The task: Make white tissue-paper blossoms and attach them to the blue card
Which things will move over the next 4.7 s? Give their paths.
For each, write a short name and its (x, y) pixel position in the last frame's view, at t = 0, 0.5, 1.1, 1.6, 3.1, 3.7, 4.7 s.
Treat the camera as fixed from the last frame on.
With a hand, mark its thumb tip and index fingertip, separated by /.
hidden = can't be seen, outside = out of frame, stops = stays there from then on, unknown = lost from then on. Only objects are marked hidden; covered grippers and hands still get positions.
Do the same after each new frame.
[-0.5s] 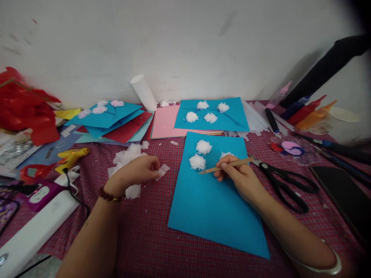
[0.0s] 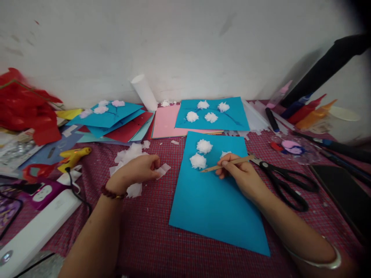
thin wooden stick: (227, 164) (228, 162) (227, 161) (230, 165) (236, 163) (232, 166) (226, 162)
small white tissue-paper piece: (160, 172) (165, 167) (202, 174) (201, 169) (188, 169) stops
left hand: (161, 172)/(157, 172) (169, 165)/(165, 167) (199, 170)/(203, 172) (197, 165)/(198, 161) (187, 166)/(188, 165) (190, 168)/(189, 166) (188, 168)/(187, 169)
right hand: (220, 161)/(220, 166) (223, 158)/(222, 163) (222, 157)/(220, 160) (224, 161)/(222, 165) (232, 159)/(227, 164) (227, 162)/(222, 166) (222, 159)/(216, 162)

